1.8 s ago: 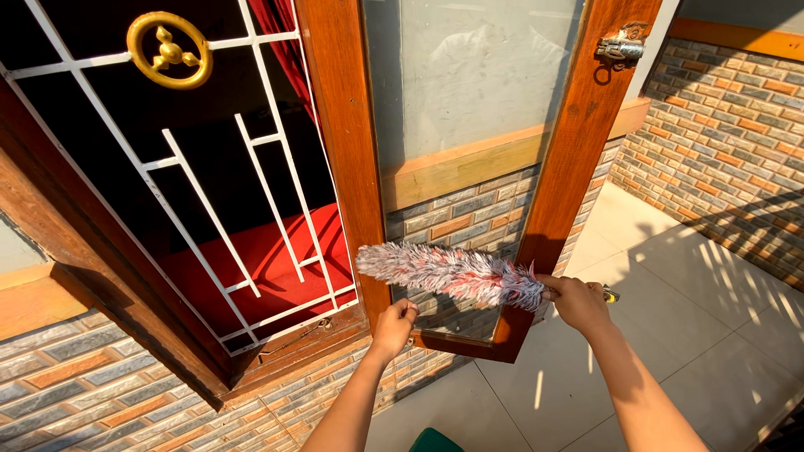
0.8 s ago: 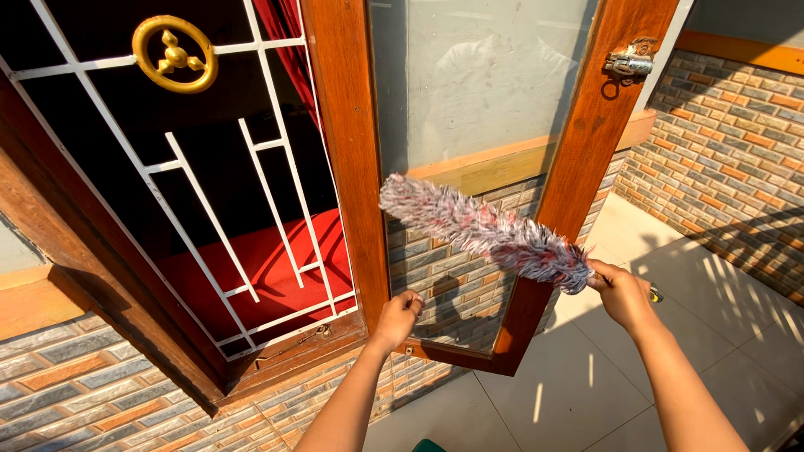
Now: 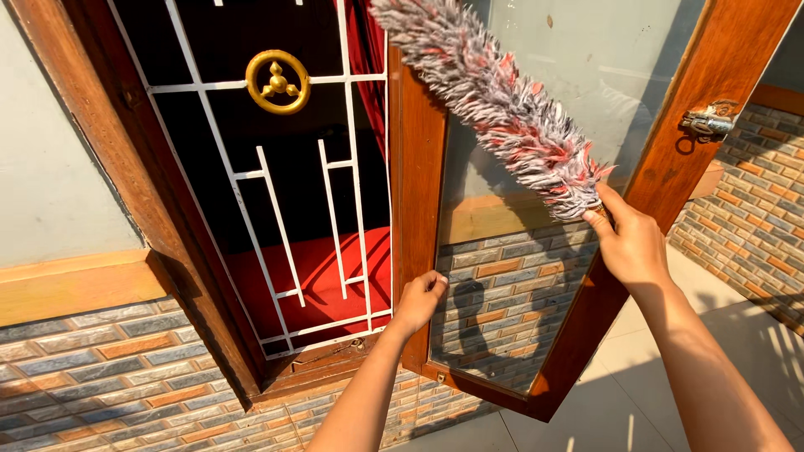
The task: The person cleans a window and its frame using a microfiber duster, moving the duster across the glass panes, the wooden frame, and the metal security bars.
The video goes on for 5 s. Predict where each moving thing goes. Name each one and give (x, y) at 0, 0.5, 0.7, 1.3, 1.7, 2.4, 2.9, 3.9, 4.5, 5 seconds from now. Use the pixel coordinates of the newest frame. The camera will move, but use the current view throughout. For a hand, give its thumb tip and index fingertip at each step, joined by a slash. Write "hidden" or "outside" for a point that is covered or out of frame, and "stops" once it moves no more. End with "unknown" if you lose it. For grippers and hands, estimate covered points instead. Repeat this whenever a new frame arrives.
grey and red microfiber duster: (509, 113) (395, 168) (393, 139) (388, 122) (383, 164) (325, 129) (304, 3) (297, 86) (363, 133) (412, 158)
left hand: (443, 280)/(443, 288) (370, 302)/(372, 310) (363, 304)/(366, 314) (315, 256)/(320, 267) (314, 258)/(319, 269) (273, 266)/(280, 277) (258, 242)/(264, 252) (284, 265)/(288, 275) (288, 272)/(293, 284) (324, 272)/(329, 280)
right hand: (586, 211)/(597, 183) (474, 236)/(480, 213) (445, 230)/(453, 208) (381, 219)/(391, 204) (391, 258)/(402, 240) (351, 225)/(365, 208) (343, 90)/(352, 68) (351, 176)/(361, 156) (393, 233)/(397, 220) (410, 261)/(417, 251)

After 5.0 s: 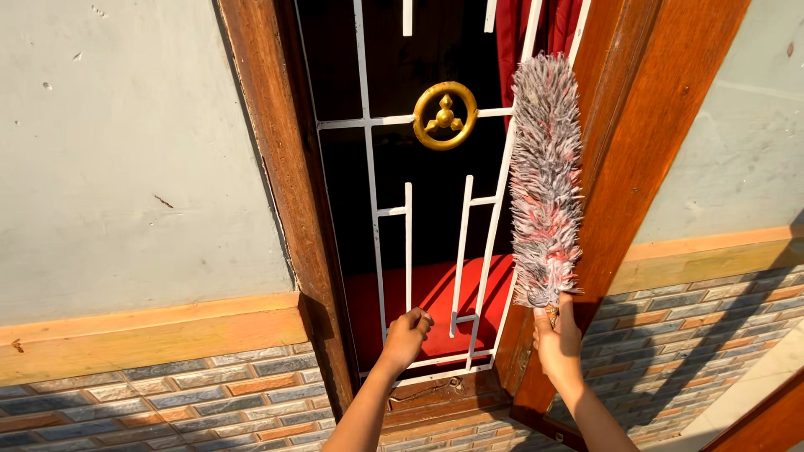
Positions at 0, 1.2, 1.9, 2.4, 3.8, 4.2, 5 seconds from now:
grey and red microfiber duster: (545, 188) (463, 298) outside outside (465, 444) (464, 432) (457, 423)
left hand: (428, 317)/(431, 326) (400, 387)/(401, 393) (410, 451)/outside outside outside outside outside
right hand: (539, 315)/(545, 301) (531, 385)/(537, 369) outside outside outside outside outside

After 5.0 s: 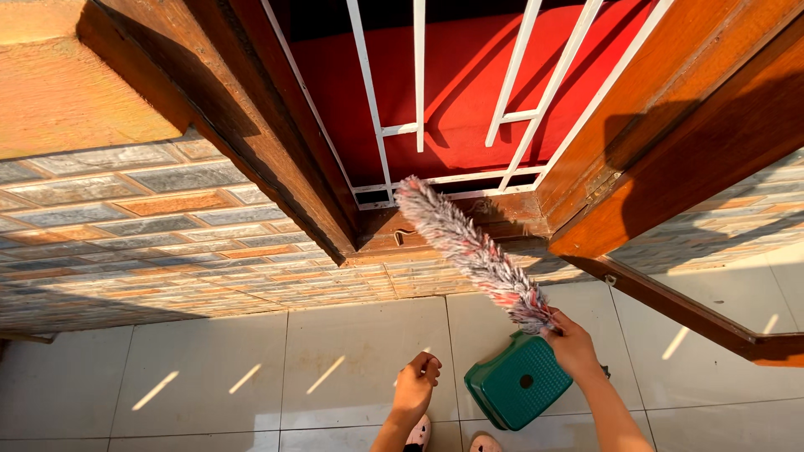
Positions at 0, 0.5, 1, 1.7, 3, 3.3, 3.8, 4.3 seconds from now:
grey and red microfiber duster: (479, 259) (500, 247) (509, 230) (535, 278) outside outside outside outside
left hand: (434, 359)/(438, 367) (457, 354)/(460, 361) (451, 354)/(456, 361) (470, 379)/(476, 385) outside outside outside outside
right hand: (540, 335)/(541, 312) (549, 331)/(550, 306) (546, 322)/(546, 311) (563, 369)/(563, 359) outside outside outside outside

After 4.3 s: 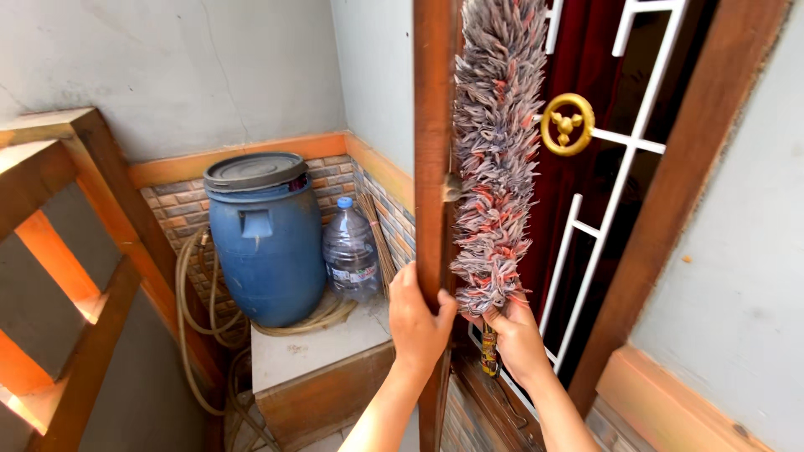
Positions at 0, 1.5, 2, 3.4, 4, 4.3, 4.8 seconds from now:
grey and red microfiber duster: (498, 163) hidden outside outside (388, 156) (443, 51) (401, 173)
wood-framed glass window sash: (435, 188) (379, 99) (370, 86) (368, 75) (384, 110) (398, 132) (397, 136)
left hand: (442, 291)/(411, 260) (338, 75)/(319, 32) (293, 57)/(267, 14) (302, 26)/outside (347, 149)/(335, 128) (341, 192)/(333, 169) (356, 243)/(350, 220)

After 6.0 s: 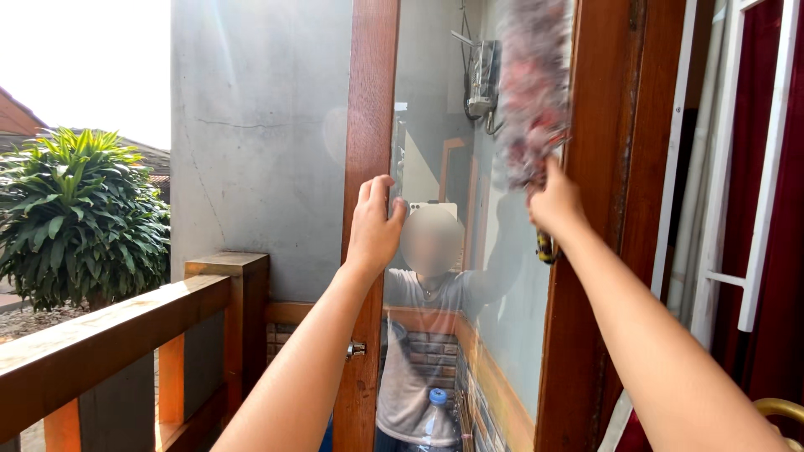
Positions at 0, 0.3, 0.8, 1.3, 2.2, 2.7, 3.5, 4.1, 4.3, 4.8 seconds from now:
grey and red microfiber duster: (534, 94) (604, 52) (527, 65) (462, 255) (473, 358) (459, 424) (598, 416) (527, 401) outside outside
wood-framed glass window sash: (471, 276) (475, 268) (475, 272) (478, 308) (471, 334) (468, 322) (469, 333) (461, 360) (465, 353) (465, 354)
left hand: (396, 199)/(388, 181) (393, 203)/(387, 186) (396, 193)/(391, 179) (408, 302)/(407, 281) outside/(378, 445) outside outside outside outside outside
right hand: (537, 186)/(544, 155) (563, 151)/(575, 118) (526, 159)/(534, 120) (538, 356)/(532, 316) outside/(510, 450) outside outside outside outside outside

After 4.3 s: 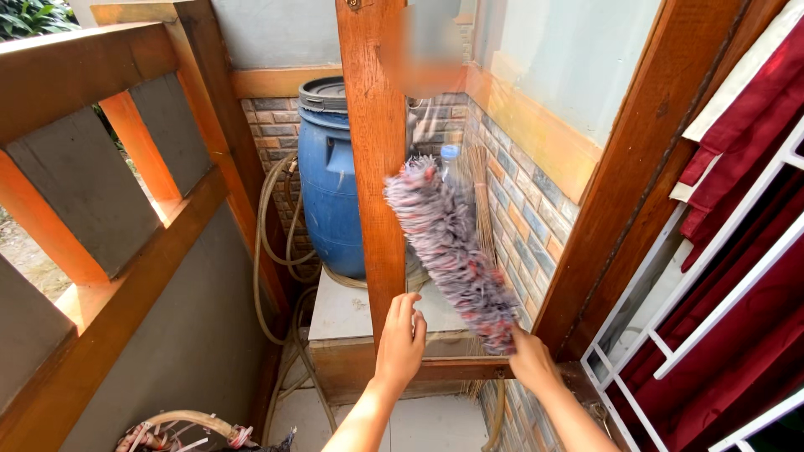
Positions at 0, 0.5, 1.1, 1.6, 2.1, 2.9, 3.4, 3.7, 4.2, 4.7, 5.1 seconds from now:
grey and red microfiber duster: (457, 260) (469, 263) (462, 304) (456, 343) (466, 354) (508, 145) (499, 384) (546, 426) (456, 449) (513, 438) (599, 91)
wood-framed glass window sash: (502, 88) (501, 91) (499, 111) (492, 143) (484, 171) (515, 42) (532, 59) stops
left hand: (416, 310)/(416, 293) (421, 319)/(421, 304) (415, 340)/(416, 325) (426, 358)/(425, 346) (425, 383)/(424, 370) (423, 349)/(421, 334) (439, 381)/(437, 372) (464, 438)/(464, 427) outside outside (451, 353)/(451, 341)
right hand: (510, 333)/(509, 310) (506, 335)/(510, 323) (509, 368)/(509, 363) (514, 397)/(514, 390) (517, 420)/(514, 413) (554, 291)/(554, 277) outside/(569, 418) outside outside outside (643, 220)/(654, 173)

